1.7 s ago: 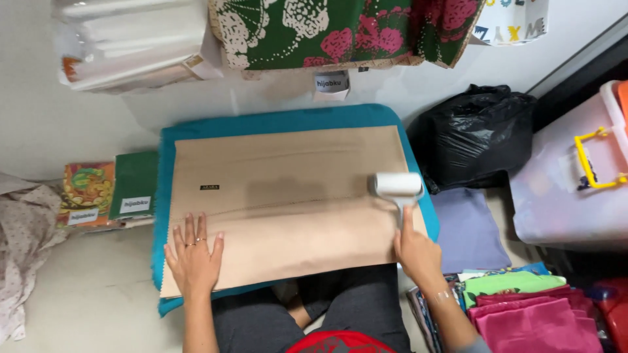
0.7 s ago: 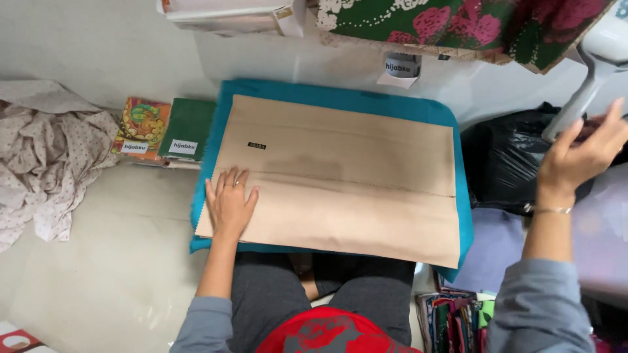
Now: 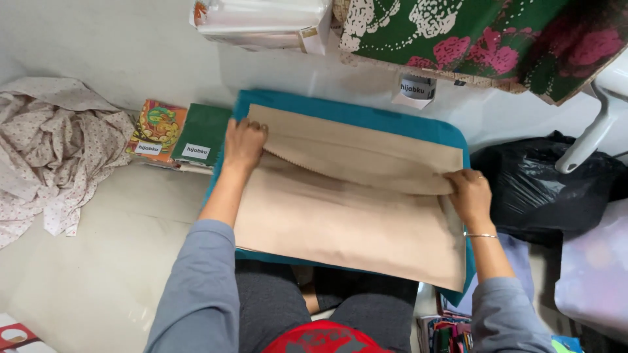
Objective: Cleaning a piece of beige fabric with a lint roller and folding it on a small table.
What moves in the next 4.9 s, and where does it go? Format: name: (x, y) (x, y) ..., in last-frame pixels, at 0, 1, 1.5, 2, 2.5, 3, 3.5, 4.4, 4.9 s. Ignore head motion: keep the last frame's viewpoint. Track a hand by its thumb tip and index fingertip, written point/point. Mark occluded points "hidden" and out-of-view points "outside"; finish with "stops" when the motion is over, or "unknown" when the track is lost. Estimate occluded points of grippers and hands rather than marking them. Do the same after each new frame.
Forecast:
beige fabric: (349, 194) (344, 191) (344, 186) (346, 173) (353, 159) (353, 155) (356, 155) (345, 198) (344, 200)
left hand: (257, 132)/(262, 134) (257, 253)/(261, 229) (283, 247)/(288, 223) (221, 206)/(231, 192) (247, 116)/(245, 113) (262, 108)/(252, 113) (260, 104)/(255, 111) (235, 154)/(232, 154) (238, 158)/(236, 158)
right hand: (454, 190)/(445, 178) (466, 266)/(462, 248) (472, 256)/(468, 239) (490, 225)/(490, 216) (460, 157)/(464, 160) (449, 151)/(453, 152) (463, 148)/(468, 150) (466, 175)/(468, 172) (453, 177)/(461, 175)

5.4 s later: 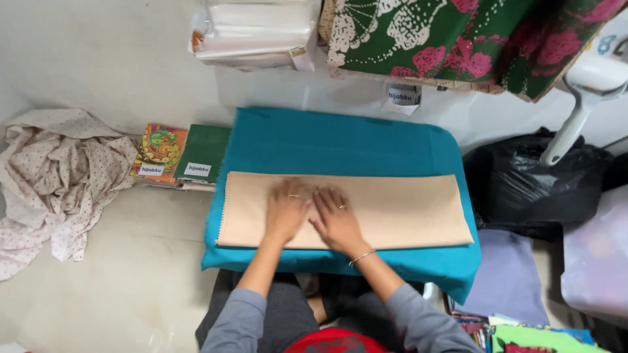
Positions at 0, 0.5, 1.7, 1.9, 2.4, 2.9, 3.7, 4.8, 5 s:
white lint roller with gray handle: (593, 82) (593, 82) (330, 210) (318, 182) (333, 216) (330, 233) (363, 231) (414, 206) (423, 230)
left hand: (309, 202)/(306, 189) (274, 197)/(265, 177) (259, 191)/(258, 171) (253, 189)/(249, 171) (248, 183)/(239, 177) (303, 196)/(299, 179) (306, 201)/(303, 181) stops
right hand: (314, 218)/(316, 193) (443, 190)/(458, 179) (350, 248)/(344, 218) (331, 220)/(327, 192) (345, 257)/(344, 227) (340, 273)/(345, 238) (369, 272)/(376, 241) (412, 242)/(421, 217) (424, 268)/(434, 243)

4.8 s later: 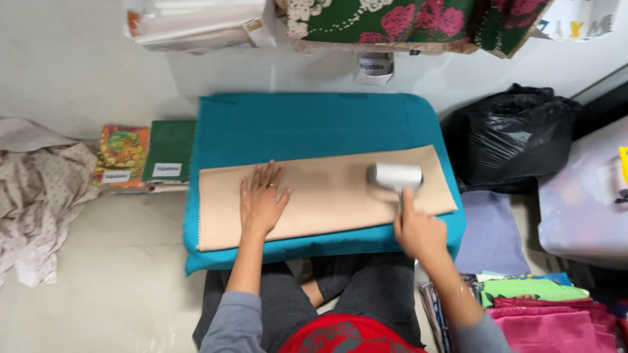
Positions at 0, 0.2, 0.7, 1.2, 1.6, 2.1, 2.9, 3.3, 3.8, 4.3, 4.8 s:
white lint roller with gray handle: (398, 180) (410, 203) (422, 181) (303, 219) (234, 174) (246, 194) (266, 174) (324, 204) (360, 216) (419, 170) (429, 161)
left hand: (290, 190)/(282, 169) (290, 191)/(282, 170) (274, 197)/(266, 175) (226, 207)/(212, 183) (218, 209)/(203, 181) (219, 196)/(206, 180) (238, 184)/(238, 162) (267, 194)/(252, 168) (266, 195)/(256, 171) stops
right hand: (400, 217)/(406, 191) (414, 241)/(421, 215) (423, 218)/(432, 194) (338, 258)/(332, 220) (261, 206)/(250, 177) (276, 228)/(266, 198) (284, 209)/(282, 179) (341, 240)/(342, 207) (372, 259)/(375, 225) (419, 208)/(427, 181) (430, 201)/(436, 175)

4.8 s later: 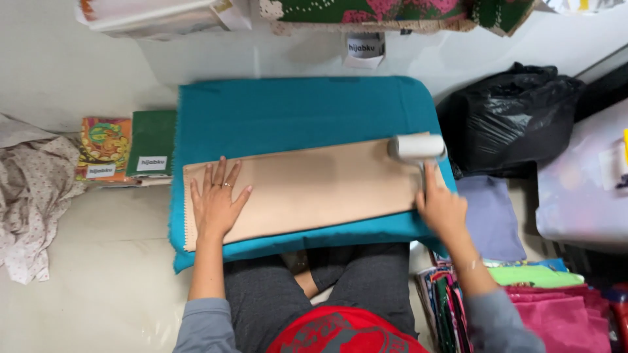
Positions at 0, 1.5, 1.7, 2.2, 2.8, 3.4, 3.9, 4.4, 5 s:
beige fabric: (314, 188) (291, 149) (297, 182) stops
white lint roller with gray handle: (420, 151) (394, 98) (394, 98) (396, 102) (242, 194) (227, 203) (207, 211) (220, 181) (246, 155)
left hand: (251, 189)/(239, 165) (138, 204)/(149, 196) (168, 239)/(174, 237) (240, 193)/(226, 171) (188, 206)/(171, 190) (187, 209)/(176, 203) (156, 201)/(149, 193) (173, 175)/(171, 157) (225, 182)/(216, 164)
right hand: (422, 192)/(428, 165) (460, 163)/(454, 156) (448, 194)/(437, 192) (426, 127)/(426, 104) (294, 213)/(270, 195) (259, 227)/(246, 203) (234, 238)/(224, 211) (243, 210)/(237, 184) (267, 186)/(263, 161)

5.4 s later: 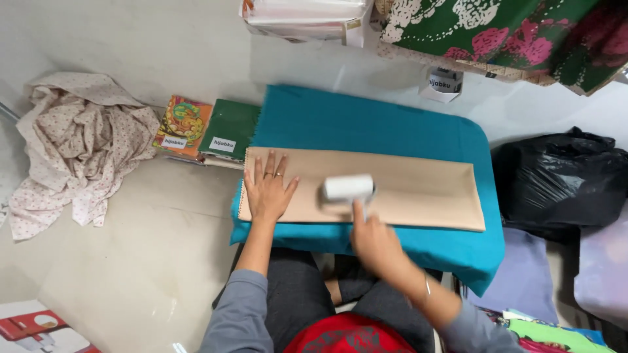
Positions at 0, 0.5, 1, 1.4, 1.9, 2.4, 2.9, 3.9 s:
white lint roller with gray handle: (349, 192) (384, 222) (411, 191) (455, 175) (467, 213) (476, 207) (301, 202) (402, 179)
left hand: (297, 179)/(284, 157) (298, 184)/(286, 162) (296, 183)/(285, 161) (297, 182)/(285, 160) (295, 182)/(282, 161) (280, 189)/(270, 168) stops
right hand: (359, 228)/(362, 200) (389, 267)/(395, 235) (415, 230)/(419, 203) (448, 210)/(457, 189) (460, 249)/(468, 225) (479, 242)/(483, 221) (338, 206)/(323, 200) (411, 210)/(411, 188)

